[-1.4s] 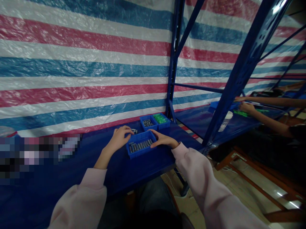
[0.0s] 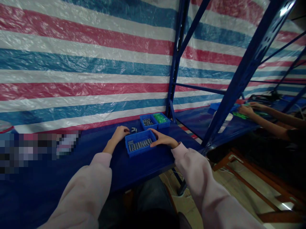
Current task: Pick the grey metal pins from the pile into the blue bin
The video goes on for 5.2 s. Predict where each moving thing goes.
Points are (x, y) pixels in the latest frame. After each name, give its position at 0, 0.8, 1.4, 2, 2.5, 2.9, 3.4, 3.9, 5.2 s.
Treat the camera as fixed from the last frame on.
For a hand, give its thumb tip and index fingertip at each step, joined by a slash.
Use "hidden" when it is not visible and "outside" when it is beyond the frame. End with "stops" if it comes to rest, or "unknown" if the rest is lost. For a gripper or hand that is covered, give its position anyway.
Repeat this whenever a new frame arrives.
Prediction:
grey metal pin: hidden hidden hidden hidden (132, 131) (133, 128) (143, 140) hidden hidden
left hand: (129, 132)/(131, 131) (141, 139)/(143, 141) (137, 137)/(139, 138) (136, 137)/(138, 130) (134, 134)/(134, 133) (134, 127)/(133, 126) (143, 139)/(143, 141) (137, 140)/(139, 141) (133, 128)/(135, 124)

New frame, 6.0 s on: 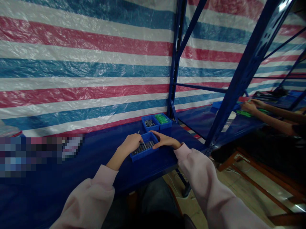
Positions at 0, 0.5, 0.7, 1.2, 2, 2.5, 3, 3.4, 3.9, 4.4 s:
grey metal pin: hidden hidden hidden hidden (133, 127) (144, 142) hidden hidden hidden hidden
left hand: (138, 143)/(144, 144) (139, 145)/(145, 145) (139, 143)/(143, 144) (136, 135)/(138, 133) (133, 128)/(132, 124) (142, 140)/(145, 142) (142, 142)/(143, 145) (138, 130)/(139, 126) (138, 141)/(140, 135) (131, 140)/(133, 138)

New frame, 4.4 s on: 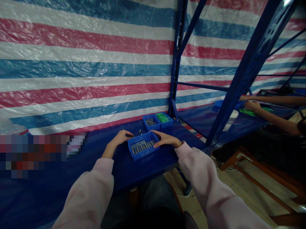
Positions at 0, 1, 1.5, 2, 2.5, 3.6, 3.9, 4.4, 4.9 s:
grey metal pin: hidden (128, 135) (151, 138) hidden hidden hidden hidden hidden hidden
grey metal pin: hidden (125, 142) (125, 142) (125, 142) hidden (148, 135) hidden hidden hidden
left hand: (133, 139)/(134, 136) (130, 136)/(131, 134) (151, 139)/(154, 139) (148, 142)/(150, 144) (131, 134)/(136, 130) (146, 135)/(151, 134) (149, 138)/(151, 140) (148, 139)/(150, 140) (143, 134)/(145, 132)

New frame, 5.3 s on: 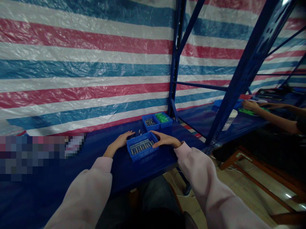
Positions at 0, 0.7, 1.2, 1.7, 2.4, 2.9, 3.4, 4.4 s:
grey metal pin: (140, 132) (140, 132) (140, 132) (140, 132) (140, 132) (139, 132) (148, 140) hidden
left hand: (132, 141)/(135, 133) (132, 132)/(133, 131) (149, 138)/(151, 140) (148, 136)/(151, 138) (133, 128)/(132, 125) (139, 134)/(141, 131) (147, 140)/(148, 137) (150, 138)/(152, 138)

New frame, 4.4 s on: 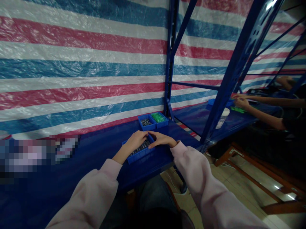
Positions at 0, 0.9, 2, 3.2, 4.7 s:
blue bin of grey metal pins: (139, 150) (138, 147) (140, 149) (127, 139) (133, 126)
left hand: (146, 138)/(149, 138) (135, 137)/(137, 134) (147, 136)/(150, 135) (146, 138)/(142, 140) (140, 132)/(135, 133)
right hand: (150, 149)/(143, 132) (150, 149)/(144, 133) (150, 149)/(143, 132) (138, 144)/(141, 131) (150, 122)/(152, 123)

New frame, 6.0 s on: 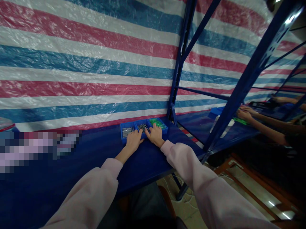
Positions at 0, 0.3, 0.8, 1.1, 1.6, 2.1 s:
left hand: (142, 139)/(142, 131) (143, 139)/(141, 132) (143, 139)/(141, 132) (143, 139)/(141, 132) (142, 139)/(141, 132) (133, 134)/(132, 125)

